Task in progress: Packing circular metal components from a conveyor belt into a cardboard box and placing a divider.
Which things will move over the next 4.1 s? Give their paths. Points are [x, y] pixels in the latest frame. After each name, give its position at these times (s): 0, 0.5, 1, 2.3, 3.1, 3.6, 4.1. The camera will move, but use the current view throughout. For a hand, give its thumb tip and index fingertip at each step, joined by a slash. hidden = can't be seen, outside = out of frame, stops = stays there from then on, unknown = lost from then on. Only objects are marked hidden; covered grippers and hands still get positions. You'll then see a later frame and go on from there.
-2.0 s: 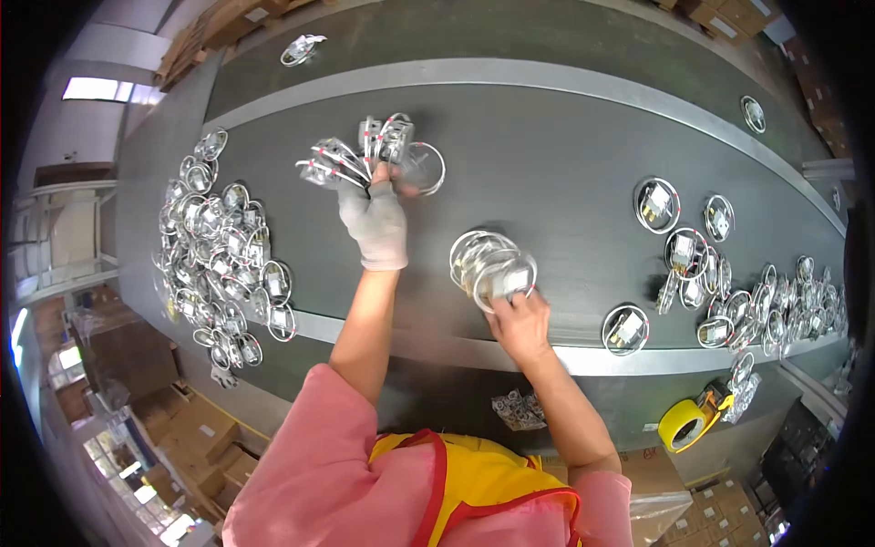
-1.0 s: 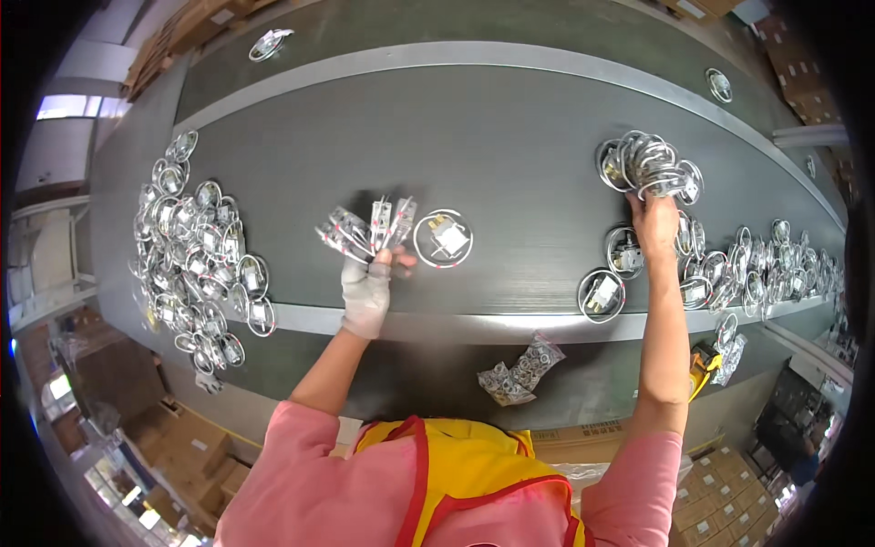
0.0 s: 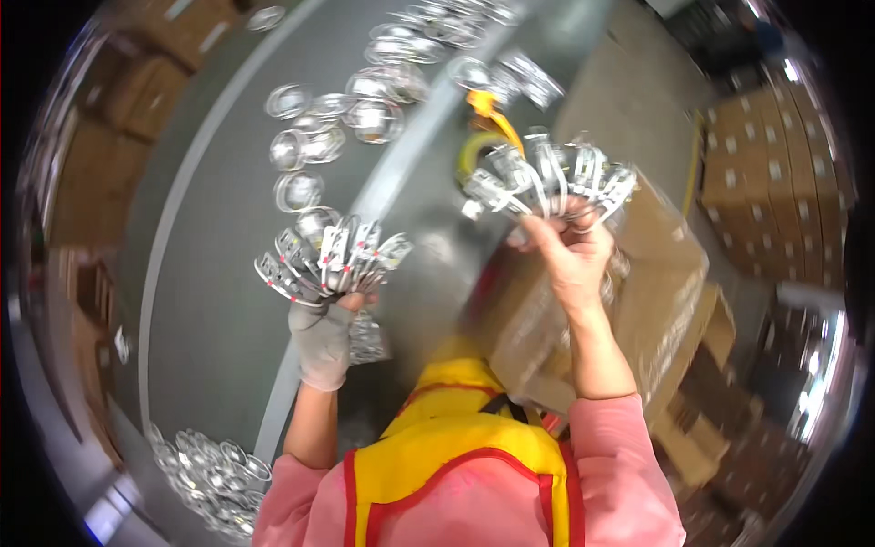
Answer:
bunch of circular metal components with red marks: [332, 260] [600, 300] [502, 345] [504, 349] [498, 345] [482, 336] [485, 331]
bunch of circular metal components: [550, 178] [634, 346] [615, 360] [584, 359] [586, 354] [623, 349] [623, 349]
left hand: [356, 297]/[346, 269] [602, 327]/[599, 310] [507, 358]/[507, 354] [492, 350]/[496, 351] [488, 339]/[484, 338] [479, 332]/[468, 330] [487, 326]/[473, 324]
right hand: [528, 221]/[542, 202] [584, 339]/[586, 336] [548, 376]/[548, 376] [558, 383]/[566, 378] [536, 367]/[535, 378] [501, 355]/[501, 358] [502, 355]/[506, 362]

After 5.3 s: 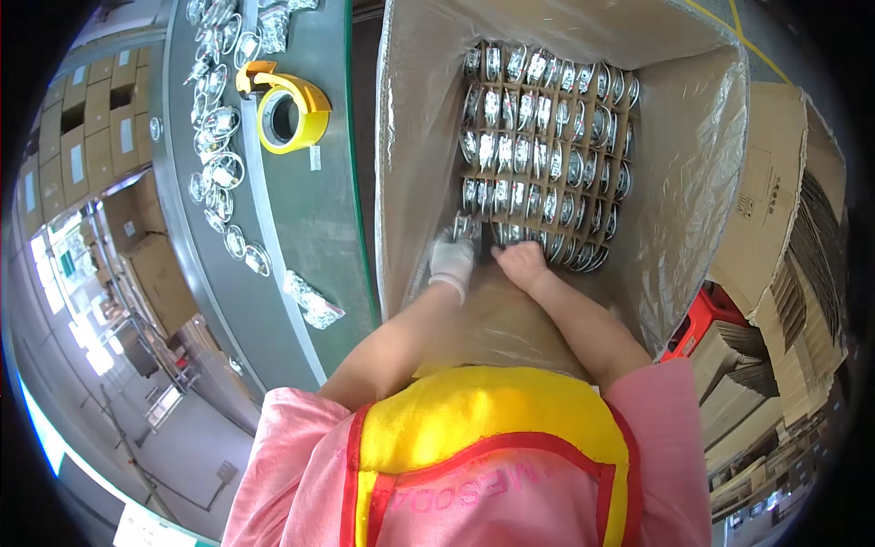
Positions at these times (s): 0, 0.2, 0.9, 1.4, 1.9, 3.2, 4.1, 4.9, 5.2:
folded slotted cardboard divider: hidden hidden hidden hidden [849, 313] [841, 259] [776, 399] [778, 438] hidden
flat cardboard sheet: hidden hidden hidden hidden [744, 417] [744, 417] [744, 417] [750, 412] [783, 481]
left hand: [465, 226]/[465, 226] [469, 241]/[470, 245] [466, 245]/[454, 245] [497, 214]/[493, 191] [436, 155]/[440, 138] [768, 248]/[771, 245] [771, 376]/[760, 375] [712, 464]/[723, 455] [748, 462]/[773, 431]
right hand: [505, 257]/[499, 253] [508, 258]/[500, 254] [477, 256]/[478, 256] [470, 230]/[465, 226] [511, 140]/[520, 131] [843, 277]/[851, 275] [686, 446]/[713, 453] [708, 454]/[724, 453] [752, 488]/[759, 491]

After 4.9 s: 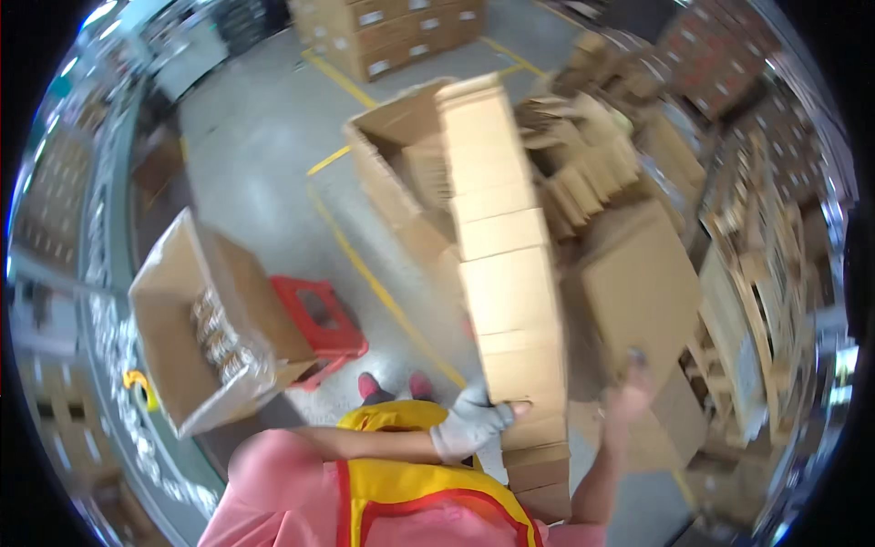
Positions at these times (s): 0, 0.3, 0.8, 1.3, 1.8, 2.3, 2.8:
folded slotted cardboard divider: [506, 280] [340, 205] [100, 450] [109, 460] [95, 416] [145, 344] [185, 356]
flat cardboard sheet: [640, 290] [741, 223] [171, 278] [206, 330] [222, 319] [174, 358] [174, 358]
left hand: [521, 403]/[525, 380] [435, 358]/[419, 303] [163, 457]/[156, 439] [145, 478]/[140, 462] [147, 424]/[145, 404] [205, 383]/[208, 353] [177, 332]/[203, 319]
right hand: [623, 379]/[637, 354] [688, 311]/[708, 292] [208, 333]/[197, 311] [239, 350]/[221, 352] [262, 365]/[250, 352] [186, 346]/[190, 306] [252, 368]/[259, 370]

